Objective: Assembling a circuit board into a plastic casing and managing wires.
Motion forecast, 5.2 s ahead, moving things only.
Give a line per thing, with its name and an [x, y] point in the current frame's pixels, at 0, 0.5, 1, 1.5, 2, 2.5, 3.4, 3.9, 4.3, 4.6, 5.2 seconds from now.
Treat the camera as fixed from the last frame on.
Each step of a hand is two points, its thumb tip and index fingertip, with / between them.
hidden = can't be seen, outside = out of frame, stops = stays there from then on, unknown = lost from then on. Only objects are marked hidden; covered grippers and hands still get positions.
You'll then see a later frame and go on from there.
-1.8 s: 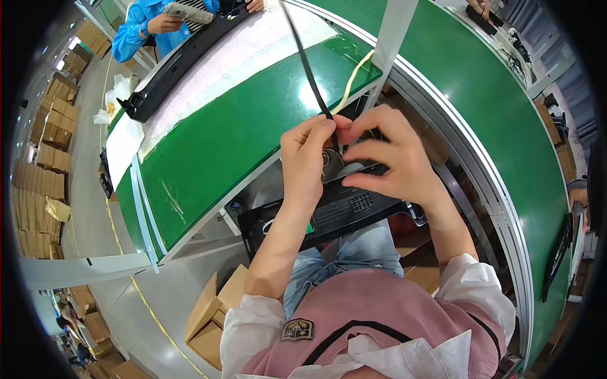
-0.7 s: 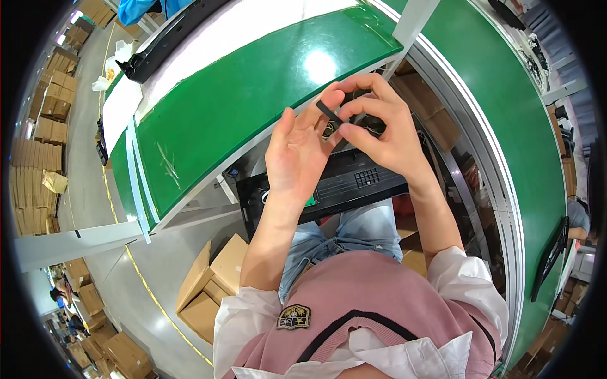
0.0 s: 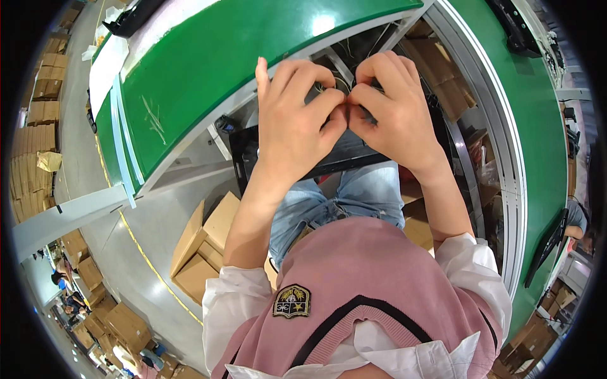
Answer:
narrow black casing with circuit board and white cable: [341, 152] [341, 152] [341, 152] [341, 152] [341, 152] [331, 142] [332, 142] [330, 142] [328, 142] [336, 136] [287, 110]
short black foam tape piece: [347, 102] [308, 165] [298, 167] [305, 168] [310, 167] [283, 173] hidden hidden hidden hidden hidden
left hand: [337, 106]/[335, 99] [296, 187]/[285, 160] [293, 194]/[283, 164] [297, 196]/[307, 170] [298, 191]/[301, 163] [273, 200]/[274, 178] [243, 165]/[223, 146] [250, 173]/[246, 167] [249, 173]/[244, 164] [253, 165]/[248, 155] [226, 209]/[240, 198]
right hand: [361, 106]/[364, 99] [339, 164]/[324, 161] [314, 172]/[304, 168] [325, 159]/[327, 143] [335, 167]/[333, 159] [301, 189]/[292, 173] [303, 190]/[283, 178] [298, 196]/[284, 188] [301, 186]/[291, 181] [291, 187]/[280, 181] [318, 263]/[310, 257]

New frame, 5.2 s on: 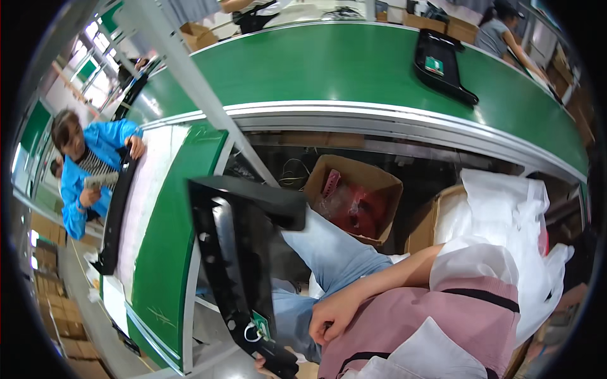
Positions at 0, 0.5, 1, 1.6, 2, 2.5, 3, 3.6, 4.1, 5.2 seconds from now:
narrow black casing with circuit board and white cable: [237, 265] [298, 46] [309, 49] [309, 49] hidden hidden hidden hidden hidden hidden
wide glossy black casing with green circuit board: [441, 64] [441, 64] [441, 64] [391, 83] [331, 186] [293, 234] [297, 257] [292, 269] [291, 270] [298, 270]
left hand: [258, 353]/[263, 340] [245, 93]/[256, 90] [281, 116]/[275, 117] [335, 97]/[349, 101] [233, 257]/[241, 244] [233, 313]/[230, 288] [247, 331]/[244, 306] [244, 306]/[238, 302] [243, 304]/[243, 302] unknown
right hand: [329, 341]/[322, 341] [344, 319]/[340, 319] [436, 129]/[437, 112] [373, 140]/[375, 135] [387, 180]/[373, 161] [362, 211]/[339, 207] [354, 239]/[340, 236] [289, 267]/[290, 260] [286, 267]/[292, 265] [306, 285]/[303, 283]

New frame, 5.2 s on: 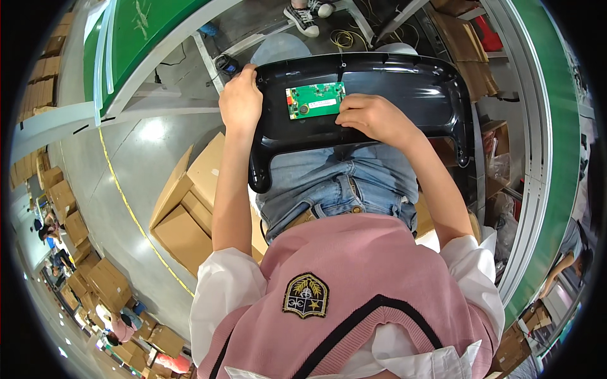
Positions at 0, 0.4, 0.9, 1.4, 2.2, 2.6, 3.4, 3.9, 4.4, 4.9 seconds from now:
wide glossy black casing with green circuit board: [351, 100] [350, 98] [352, 100] [354, 100] [356, 96] [336, 103] [354, 36] [508, 45] [339, 81] [345, 76]
right hand: [346, 125]/[345, 120] [345, 121]/[348, 119] [338, 121]/[343, 119] [332, 131]/[338, 125] unknown

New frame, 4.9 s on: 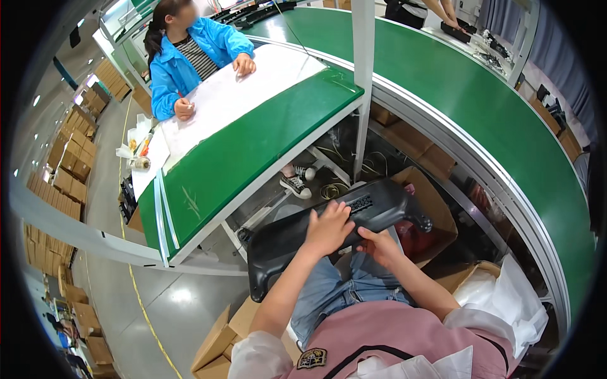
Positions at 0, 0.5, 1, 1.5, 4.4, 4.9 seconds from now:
wide glossy black casing with green circuit board: [327, 226] [327, 235] [330, 234] [326, 235] stops
left hand: [351, 227]/[348, 209] [352, 238]/[342, 214] [369, 213]/[351, 194] [367, 206]/[350, 195] unknown
right hand: [361, 231]/[359, 226] [363, 250]/[355, 250] [372, 258]/[368, 253] [396, 211]/[402, 196] unknown

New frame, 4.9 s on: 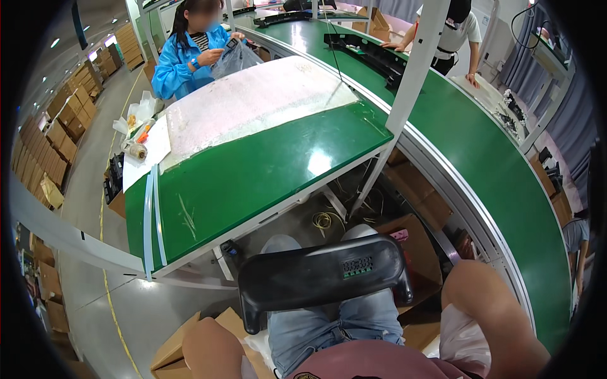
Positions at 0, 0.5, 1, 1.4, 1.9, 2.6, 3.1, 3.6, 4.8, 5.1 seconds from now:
black digit display sticker: hidden hidden hidden hidden hidden [230, 80] [327, 268] [370, 270] [354, 266] [354, 265]

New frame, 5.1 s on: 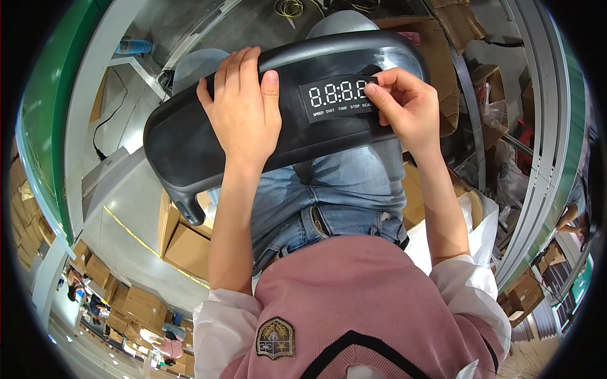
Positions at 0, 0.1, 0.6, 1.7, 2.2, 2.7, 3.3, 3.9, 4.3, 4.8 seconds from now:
wide glossy black casing with green circuit board: [283, 106] [284, 106] [284, 105] [280, 110] [282, 95] [275, 91] [267, 99] [285, 132] outside outside
black digit display sticker: [340, 98] [340, 98] [340, 97] [339, 100] [349, 88] [339, 90] [324, 94] hidden hidden hidden
left hand: [273, 72]/[259, 50] [273, 72]/[261, 50] [294, 80]/[259, 50] [323, 103]/[261, 52] [336, 84]/[293, 40] [323, 88]/[313, 46] [255, 159]/[202, 130] [158, 184]/[140, 187] unknown
right hand: [368, 86]/[370, 87] [369, 86]/[370, 88] [369, 87]/[370, 87] [364, 89]/[374, 90] [352, 86]/[372, 81] [356, 76]/[377, 42] [351, 76]/[363, 36] [525, 148]/[492, 73] [411, 110]/[393, 91] [308, 140]/[301, 130]

